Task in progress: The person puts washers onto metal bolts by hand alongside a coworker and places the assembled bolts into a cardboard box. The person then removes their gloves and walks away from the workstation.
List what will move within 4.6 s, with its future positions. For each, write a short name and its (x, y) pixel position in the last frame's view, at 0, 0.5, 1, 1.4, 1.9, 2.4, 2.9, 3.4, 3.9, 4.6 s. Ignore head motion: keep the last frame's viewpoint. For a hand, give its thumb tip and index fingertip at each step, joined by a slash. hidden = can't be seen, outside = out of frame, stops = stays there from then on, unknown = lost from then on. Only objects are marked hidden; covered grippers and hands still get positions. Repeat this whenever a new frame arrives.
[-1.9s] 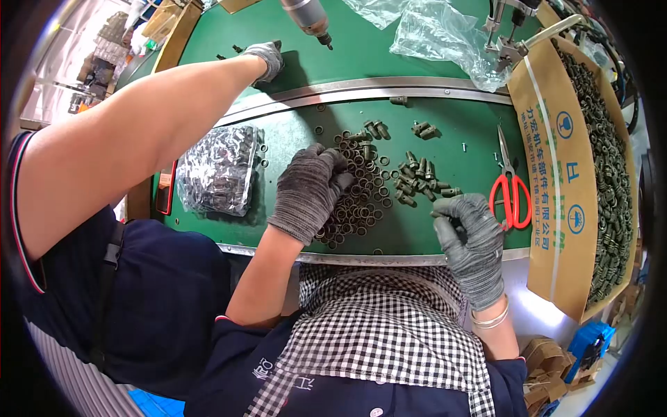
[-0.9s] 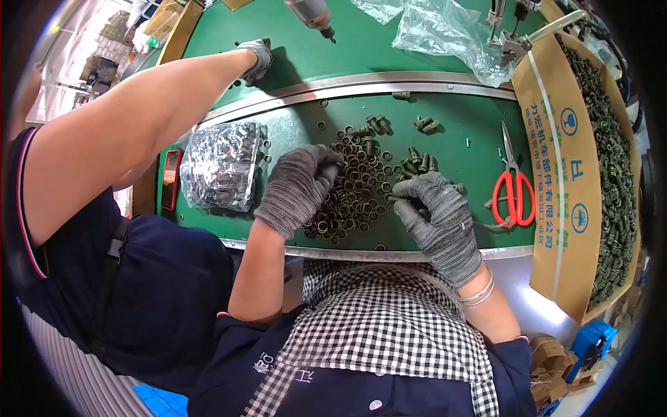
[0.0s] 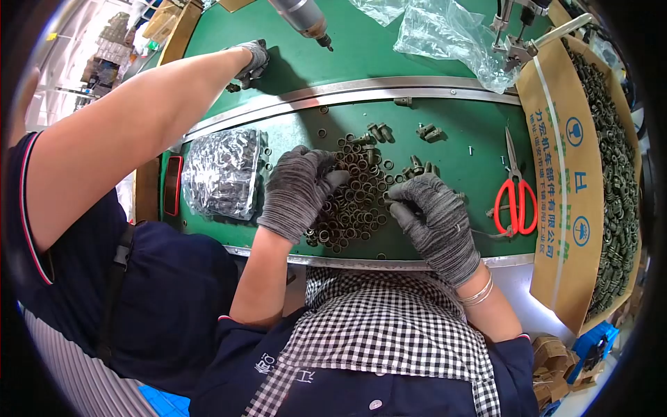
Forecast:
dark metal bolt: (389, 200) (387, 196) (383, 177) (393, 172) (411, 195) (438, 228) hidden hidden hidden hidden
metal ring washer: hidden hidden (378, 167) (390, 171) (410, 193) hidden hidden hidden hidden hidden
left hand: (340, 175)/(326, 161) (329, 168)/(327, 159) (370, 171)/(371, 160) (384, 182)/(382, 166) (407, 206)/(416, 181) (425, 246)/(437, 218) (382, 187)/(383, 157) (343, 165)/(337, 151) (353, 160)/(342, 149) (349, 158)/(345, 152)
right hand: (397, 208)/(397, 193) (394, 203)/(394, 186) (391, 185)/(391, 176) (401, 176)/(399, 169) (413, 207)/(424, 198) (438, 230)/(449, 212) (631, 257)/(634, 247) (430, 198)/(435, 172) (416, 179)/(420, 166) (419, 177)/(425, 160)

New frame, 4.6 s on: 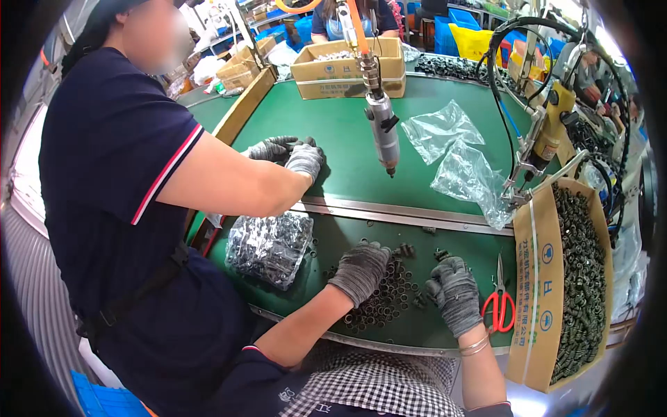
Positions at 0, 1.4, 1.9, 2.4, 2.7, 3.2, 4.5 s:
left hand: (382, 264)/(379, 259) (394, 277)/(402, 266) (411, 285)/(413, 273) (428, 313)/(433, 285) (391, 272)/(391, 258) (363, 274)/(362, 265) (393, 270)/(393, 263)
right hand: (430, 286)/(437, 274) (415, 279)/(418, 272) (418, 282)/(416, 279) (565, 319)/(574, 314) (576, 326)/(582, 321) (443, 265)/(444, 251) (438, 288)/(439, 280)

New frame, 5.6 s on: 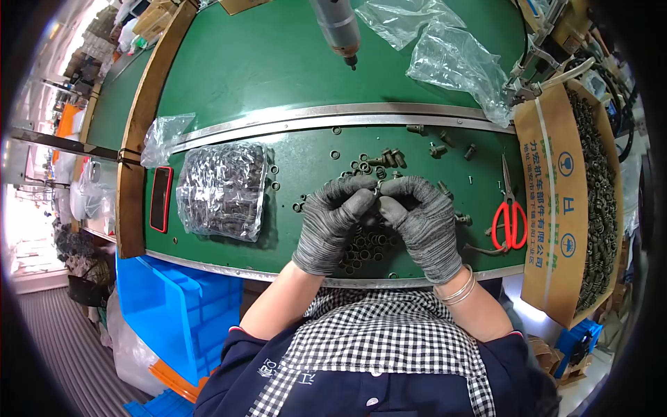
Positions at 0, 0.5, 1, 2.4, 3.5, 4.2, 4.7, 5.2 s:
dark metal bolt: (379, 193) (406, 235) hidden hidden hidden hidden hidden hidden
dark metal bolt: hidden hidden hidden (413, 198) (403, 245) (353, 246) (368, 260) (460, 294)
metal ring washer: hidden hidden hidden (349, 177) (397, 242) (349, 244) (364, 258) hidden
left hand: (366, 195)/(369, 182) (407, 252)/(408, 221) (378, 209)/(377, 191) (353, 182)/(349, 167) (381, 245)/(391, 222) (331, 244)/(356, 225) (345, 247)/(374, 229) (458, 308)/(467, 282)
right hand: (380, 202)/(383, 195) (411, 244)/(409, 219) (604, 241)/(609, 238) (422, 198)/(419, 188) (413, 254)/(413, 238) (360, 254)/(372, 244) (373, 273)/(386, 265) (463, 312)/(469, 289)

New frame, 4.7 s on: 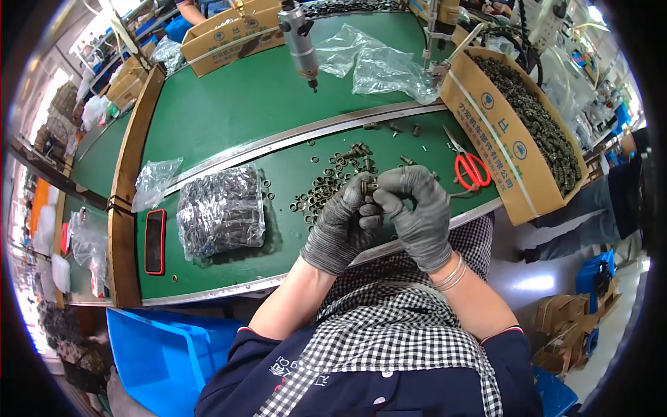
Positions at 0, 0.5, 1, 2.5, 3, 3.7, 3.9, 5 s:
dark metal bolt: (369, 190) (449, 188) hidden hidden hidden hidden hidden hidden
dark metal bolt: hidden hidden hidden hidden hidden (402, 131) (414, 123) (527, 93)
metal ring washer: hidden hidden hidden hidden hidden (394, 137) (411, 123) hidden
left hand: (349, 183)/(365, 172) (454, 196)/(451, 184) (351, 160)/(351, 147) (343, 182)/(341, 173) (358, 189)/(352, 186) (396, 141)/(388, 139) (407, 128)/(401, 119) (523, 103)/(516, 90)
right hand: (377, 194)/(384, 182) (459, 197)/(455, 188) (551, 120)/(550, 114) (398, 176)/(396, 166) (408, 172)/(404, 164) (408, 135)/(409, 128) (421, 125)/(418, 123) (543, 88)/(534, 94)

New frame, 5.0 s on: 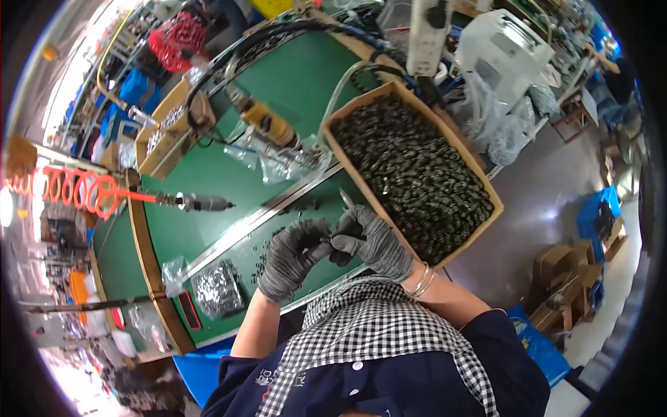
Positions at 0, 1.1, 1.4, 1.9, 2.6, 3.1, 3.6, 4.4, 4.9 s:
left hand: (328, 249)/(328, 230) (467, 145)/(468, 134) (563, 190)/(563, 180) (587, 153)/(586, 149) (590, 119)/(588, 116) (604, 109)/(603, 108) (613, 125)/(612, 124) (598, 134)/(595, 134) (601, 212)/(598, 216)
right hand: (337, 242)/(341, 234) (544, 281)/(543, 282) (567, 203)/(569, 198) (577, 238)/(575, 241) (615, 140)/(614, 141) (607, 202)/(604, 207) (613, 204)/(612, 206) (625, 199)/(625, 202) (614, 177)/(615, 179)

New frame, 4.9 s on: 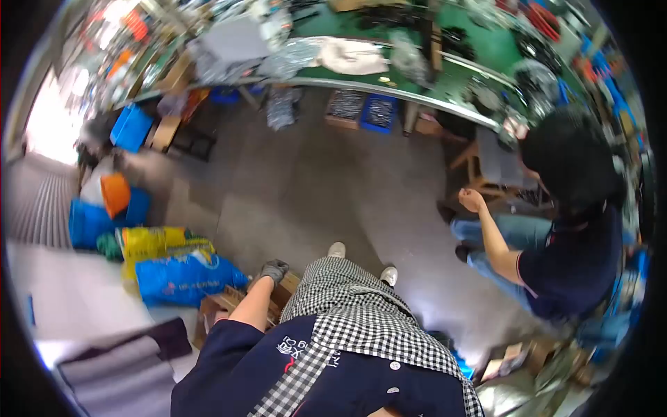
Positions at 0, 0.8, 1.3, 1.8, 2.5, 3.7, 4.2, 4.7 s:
grey knit work glove: hidden hidden hidden hidden hidden hidden (96, 120) (111, 94)
left hand: (288, 267)/(286, 267) (187, 266)/(189, 267) (144, 243)/(145, 245) (95, 181)/(97, 182) (87, 165)/(88, 165) (100, 125)/(101, 124) (106, 113)/(106, 112) (109, 100)/(110, 101)
right hand: (423, 326)/(421, 330) (252, 213)/(262, 212) (156, 155)/(160, 152) (107, 175)/(109, 176) (86, 161)/(87, 165) (95, 122)/(97, 123) (96, 119)/(99, 118) (108, 104)/(111, 104)

